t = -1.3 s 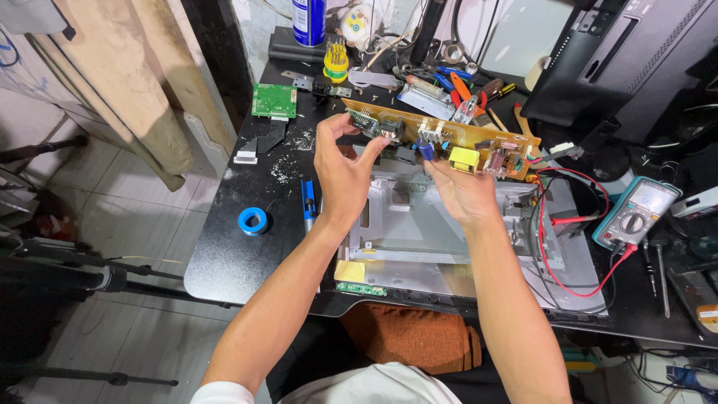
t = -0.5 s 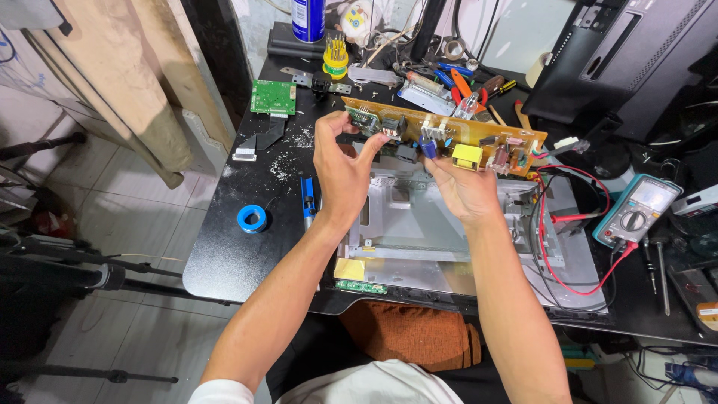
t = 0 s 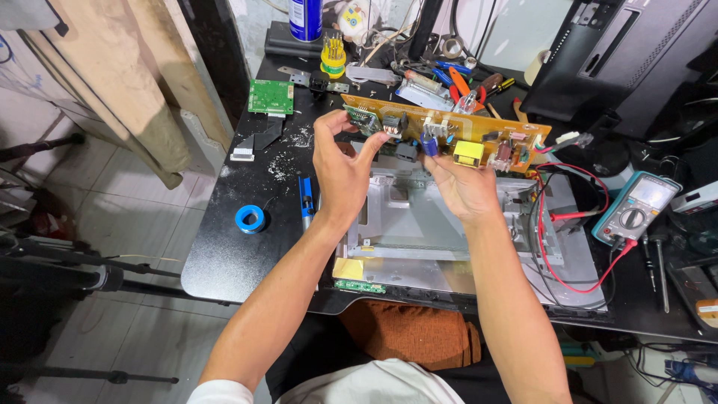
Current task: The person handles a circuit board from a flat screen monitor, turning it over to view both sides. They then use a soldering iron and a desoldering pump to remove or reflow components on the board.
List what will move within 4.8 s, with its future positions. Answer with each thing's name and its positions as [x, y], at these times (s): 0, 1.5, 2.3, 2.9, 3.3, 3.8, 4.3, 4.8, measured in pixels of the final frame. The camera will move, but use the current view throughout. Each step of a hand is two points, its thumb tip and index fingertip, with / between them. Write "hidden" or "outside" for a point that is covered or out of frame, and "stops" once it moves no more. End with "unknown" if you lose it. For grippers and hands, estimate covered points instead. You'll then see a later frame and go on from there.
yellow and green power circuit board: [444, 136] [446, 123] [465, 143] [465, 144] [466, 144] [470, 141] [485, 149] [460, 159]
left hand: [385, 137]/[346, 114] [379, 131]/[366, 122] [401, 178]/[418, 156] [403, 179]/[417, 154] [403, 180]/[419, 160] [403, 173]/[411, 117] [420, 168]/[414, 123] [427, 169]/[429, 150]
right hand: [440, 157]/[448, 133] [453, 143]/[450, 127] [472, 143]/[460, 141] [472, 144]/[463, 137] [473, 145]/[465, 137] [485, 143]/[478, 122] [500, 142]/[465, 138] [476, 152]/[478, 159]

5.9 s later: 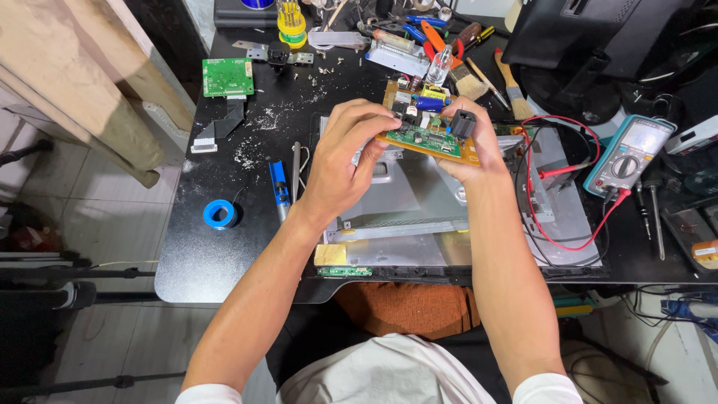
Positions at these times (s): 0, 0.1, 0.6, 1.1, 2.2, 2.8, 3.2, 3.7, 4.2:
yellow and green power circuit board: [430, 121] [430, 121] [428, 117] [430, 117] [453, 108] [469, 65] [449, 82] [454, 133] [434, 163]
left hand: [387, 141]/[394, 123] [387, 143]/[394, 123] [385, 139]/[388, 119] [383, 140]/[388, 121] [393, 161]/[405, 121] [372, 126]/[386, 101] [363, 115]/[369, 97] [398, 165]/[396, 152] [406, 198]/[403, 169]
right hand: [449, 109]/[443, 109] [449, 107]/[442, 107] [451, 108]/[435, 102] [452, 108]/[427, 97] [482, 97]/[474, 97] [478, 82]/[449, 90] [506, 83]/[557, 76] [509, 104]/[521, 86] [473, 124]/[484, 107]

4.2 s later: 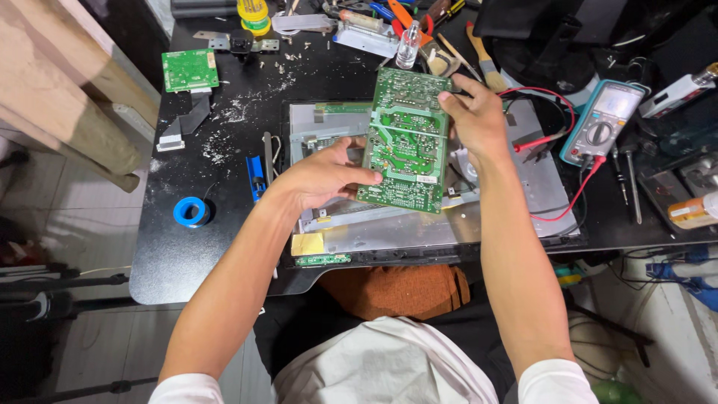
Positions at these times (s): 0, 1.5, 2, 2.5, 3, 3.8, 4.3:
yellow and green power circuit board: [406, 140] [405, 142] [402, 123] stops
left hand: [378, 178]/[374, 149] [380, 173]/[380, 166] [412, 109]/[391, 116] outside outside outside outside
right hand: [442, 96]/[452, 78] [442, 94]/[455, 82] [552, 67]/[567, 53] outside outside outside outside

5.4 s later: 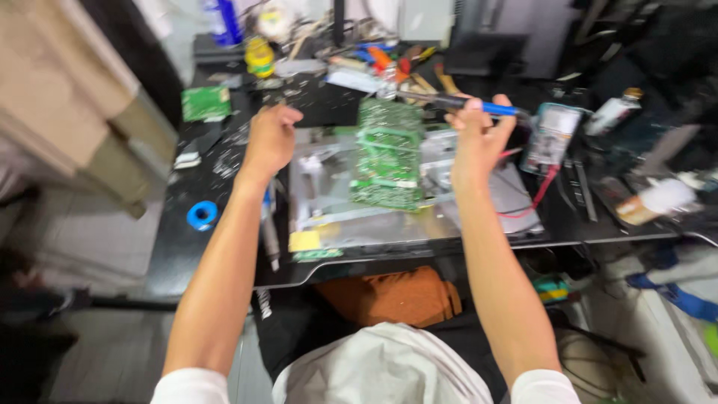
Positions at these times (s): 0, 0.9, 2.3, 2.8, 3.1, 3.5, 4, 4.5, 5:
blue-handled soldering iron: [460, 103] [414, 94] [461, 135] [488, 148] [493, 151] [487, 153] stops
blue spool of solder wire: [202, 215] [216, 213] [338, 152] [378, 162] [390, 167] [394, 173] stops
left hand: [285, 126]/[296, 118] [239, 192]/[214, 169] [349, 162]/[351, 155] [398, 174]/[398, 165] [410, 182]/[402, 174] [411, 189]/[405, 180] stops
right hand: [474, 103]/[496, 93] [440, 85]/[462, 69] [479, 128]/[507, 110] [505, 138]/[540, 122] [505, 144]/[540, 127] [496, 145]/[531, 128] [492, 146]/[526, 131] stops

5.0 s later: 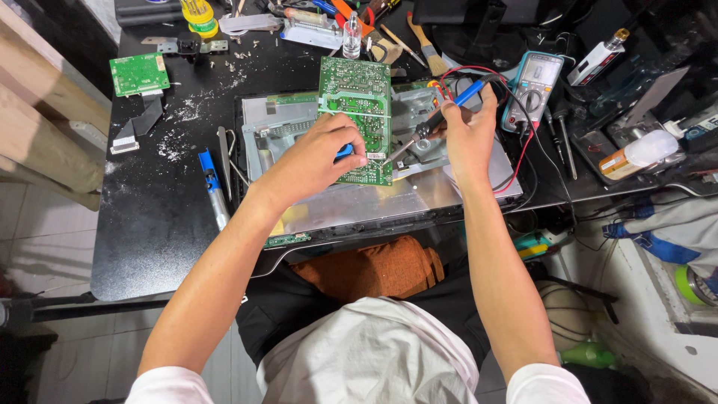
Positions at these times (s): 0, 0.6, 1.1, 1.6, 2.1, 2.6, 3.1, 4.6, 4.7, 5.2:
blue-handled soldering iron: [438, 118] [436, 119] [436, 118] [436, 118] [435, 118] [435, 118] [438, 114] [412, 100] stops
blue spool of solder wire: [344, 149] [345, 150] [346, 150] [345, 150] [345, 151] [345, 150] [297, 131] hidden hidden hidden
left hand: [365, 165]/[357, 156] [366, 166]/[358, 156] [366, 163]/[359, 155] [365, 165]/[358, 157] [366, 164]/[357, 156] [367, 165]/[358, 156] [324, 136]/[314, 131] [301, 160]/[304, 148] [307, 138]/[305, 124] [339, 159]/[331, 148]
right hand: [448, 104]/[481, 83] [447, 102]/[483, 83] [447, 102]/[483, 83] [446, 102]/[481, 82] [446, 103]/[482, 83] [446, 102]/[483, 83] [452, 96]/[475, 79] [431, 87]/[446, 78] [434, 87]/[450, 79] [436, 88]/[452, 81]

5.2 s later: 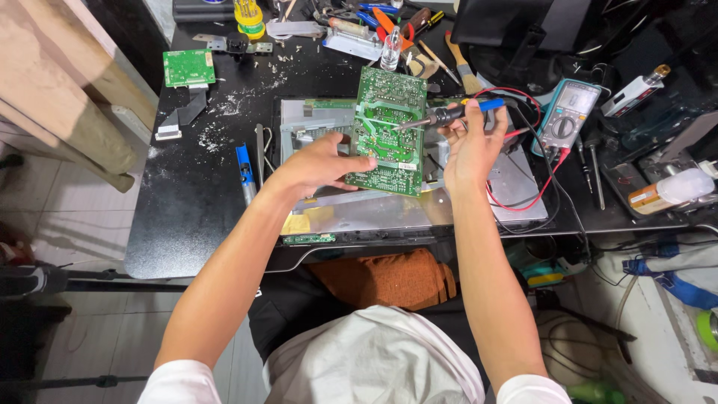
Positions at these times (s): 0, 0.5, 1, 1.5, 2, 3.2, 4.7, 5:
yellow and green power circuit board: [387, 131] [388, 133] [390, 131] [390, 131] [390, 131] [417, 127] [393, 132] [392, 132]
blue-handled soldering iron: [451, 114] [452, 117] [454, 116] [455, 116] [457, 120] [470, 94] [481, 90] [480, 93]
left hand: [373, 162]/[364, 152] [381, 164]/[380, 148] [381, 161]/[379, 143] [382, 161]/[381, 142] [381, 162]/[381, 143] [408, 111]/[413, 108] [378, 130]/[378, 131] [383, 143]/[370, 124]
right hand: [474, 105]/[489, 99] [474, 106]/[491, 99] [474, 106]/[491, 100] [476, 106]/[492, 100] [477, 108]/[495, 101] [497, 104]/[475, 102] [510, 108]/[497, 94] [510, 108]/[494, 96]

